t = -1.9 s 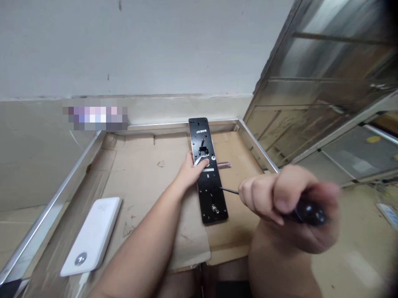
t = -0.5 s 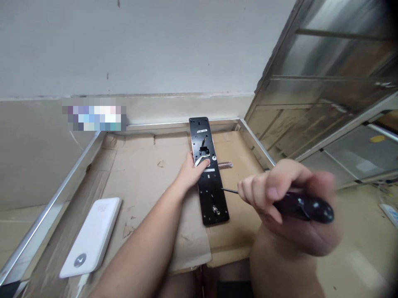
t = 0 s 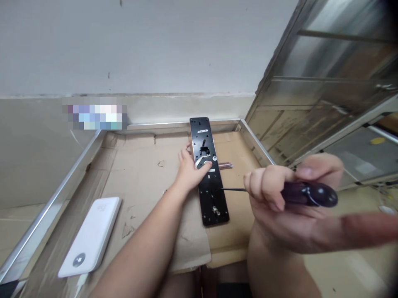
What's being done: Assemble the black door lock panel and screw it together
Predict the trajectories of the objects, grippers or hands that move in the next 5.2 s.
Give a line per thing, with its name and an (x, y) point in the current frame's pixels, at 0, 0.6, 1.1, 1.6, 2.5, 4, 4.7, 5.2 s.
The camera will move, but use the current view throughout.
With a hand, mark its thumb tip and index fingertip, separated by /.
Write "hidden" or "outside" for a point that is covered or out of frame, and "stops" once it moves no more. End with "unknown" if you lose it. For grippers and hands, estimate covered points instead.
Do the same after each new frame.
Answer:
purple-handled screwdriver: (287, 194) (273, 186) (272, 175) (277, 178) (309, 179) (306, 183) (326, 180) (312, 174)
white wrapped cable: (199, 162) (191, 180) stops
left hand: (210, 163)/(191, 144) (213, 171)/(204, 146) (213, 171)/(209, 153) (212, 171)/(212, 156) (222, 195)/(221, 186) (222, 193)/(223, 186) (168, 153)/(166, 155) (152, 156)/(151, 156)
right hand: (378, 198)/(304, 186) (324, 200)/(291, 177) (323, 169)/(286, 162) (332, 165)/(266, 171) outside/(317, 171) outside/(328, 178) outside/(376, 169) outside/(338, 161)

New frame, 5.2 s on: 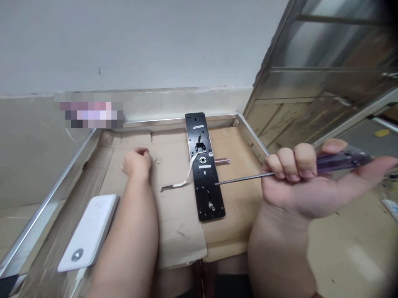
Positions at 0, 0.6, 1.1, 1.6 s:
purple-handled screwdriver: (305, 168) (306, 169) (307, 164) (291, 122)
black lock back plate: (205, 166) (204, 165) (205, 172) (207, 188)
black door lock body with electronics: (205, 166) (204, 165) (205, 172) (207, 188)
white wrapped cable: (187, 178) (187, 178) (190, 179) (193, 196)
left hand: (149, 154)/(147, 153) (193, 147)/(185, 139) (198, 156)/(193, 143) (200, 154)/(199, 152)
right hand: outside/(331, 153) outside/(338, 149) outside/(349, 137) outside/(315, 90)

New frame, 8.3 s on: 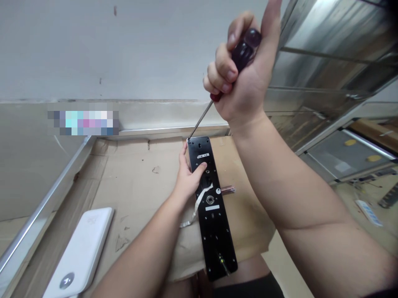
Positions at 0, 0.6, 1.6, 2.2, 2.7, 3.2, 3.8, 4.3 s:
purple-handled screwdriver: (225, 83) (194, 122) (209, 133) (185, 138) (183, 136) (207, 136) (180, 138) (183, 133)
white wrapped cable: (197, 207) (196, 207) (196, 208) (196, 208) (196, 207) (196, 208) (196, 208) (196, 215)
left hand: (206, 162)/(186, 144) (206, 162)/(186, 143) (205, 163)/(186, 144) (205, 163)/(186, 144) (205, 163)/(187, 144) (205, 163)/(187, 144) (205, 163)/(189, 145) (188, 155)/(182, 144)
right hand: outside/(233, 52) (192, 130)/(189, 128) (191, 140)/(190, 143) (189, 140)/(190, 141) (191, 142)/(189, 142) (190, 141)/(184, 141) (189, 145)/(183, 141) (184, 146)/(182, 144)

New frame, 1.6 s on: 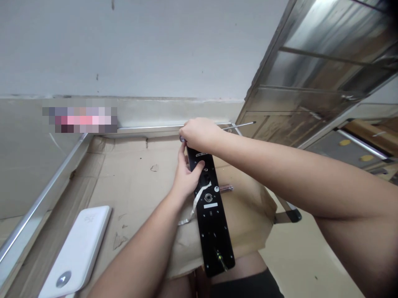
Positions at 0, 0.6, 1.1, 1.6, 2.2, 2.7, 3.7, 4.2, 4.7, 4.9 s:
purple-handled screwdriver: (208, 131) (184, 135) (183, 133) (206, 134) (179, 135) (182, 130) (250, 159) (235, 167) (227, 169) (226, 169)
left hand: (204, 161)/(185, 142) (204, 161)/(185, 142) (204, 161)/(186, 142) (204, 161)/(186, 142) (203, 161)/(187, 143) (187, 153)/(180, 142) (154, 151)/(153, 151) (138, 163)/(134, 165) unknown
right hand: (190, 139)/(188, 141) (188, 138)/(189, 139) (190, 140)/(188, 140) (188, 139)/(183, 140) (188, 143)/(182, 139) (182, 143)/(181, 142) (220, 142)/(227, 138) (222, 152)/(226, 140) (212, 157)/(208, 153) (210, 157)/(208, 153)

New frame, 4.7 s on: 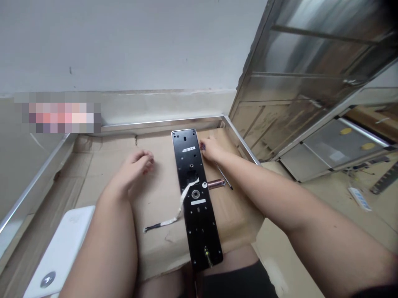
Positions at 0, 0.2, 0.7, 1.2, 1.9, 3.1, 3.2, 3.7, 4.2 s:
purple-handled screwdriver: (216, 164) (215, 164) (220, 172) stops
black lock back plate: (196, 195) (196, 195) (196, 189) (193, 180) (192, 179) (178, 167) (176, 168) (161, 163) (125, 154)
black door lock body with electronics: (196, 195) (196, 195) (196, 189) (193, 180) stops
white wrapped cable: (179, 213) (179, 213) (180, 202) (177, 189) (177, 191) (153, 189) (151, 185) (132, 152) (190, 100)
right hand: (204, 152)/(200, 148) (202, 153)/(200, 148) (202, 138)/(202, 139) (192, 158)/(188, 143) (187, 154)/(185, 153) (201, 139)/(202, 129) (201, 140)/(202, 129) (180, 163)/(175, 145) (200, 133)/(201, 139)

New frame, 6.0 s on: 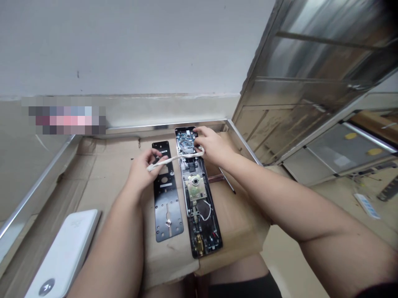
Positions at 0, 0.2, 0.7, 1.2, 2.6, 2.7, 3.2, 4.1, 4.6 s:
white wrapped cable: (174, 158) (174, 155) (175, 154) (175, 153) (179, 163) (179, 164) (180, 165) (168, 162) (134, 171)
left hand: (167, 159)/(160, 158) (168, 152)/(155, 148) (189, 165)/(179, 150) (189, 165)/(178, 148) (190, 163)/(190, 159) (194, 166)/(192, 160) (199, 171)/(194, 158) (187, 170)/(172, 143) (134, 143)/(143, 141)
right hand: (197, 148)/(196, 149) (197, 147)/(195, 150) (198, 147)/(196, 149) (199, 147)/(196, 149) (198, 148)/(196, 148) (200, 147)/(196, 148) (201, 146)/(196, 148) (200, 144)/(200, 144) (187, 170)/(194, 163)

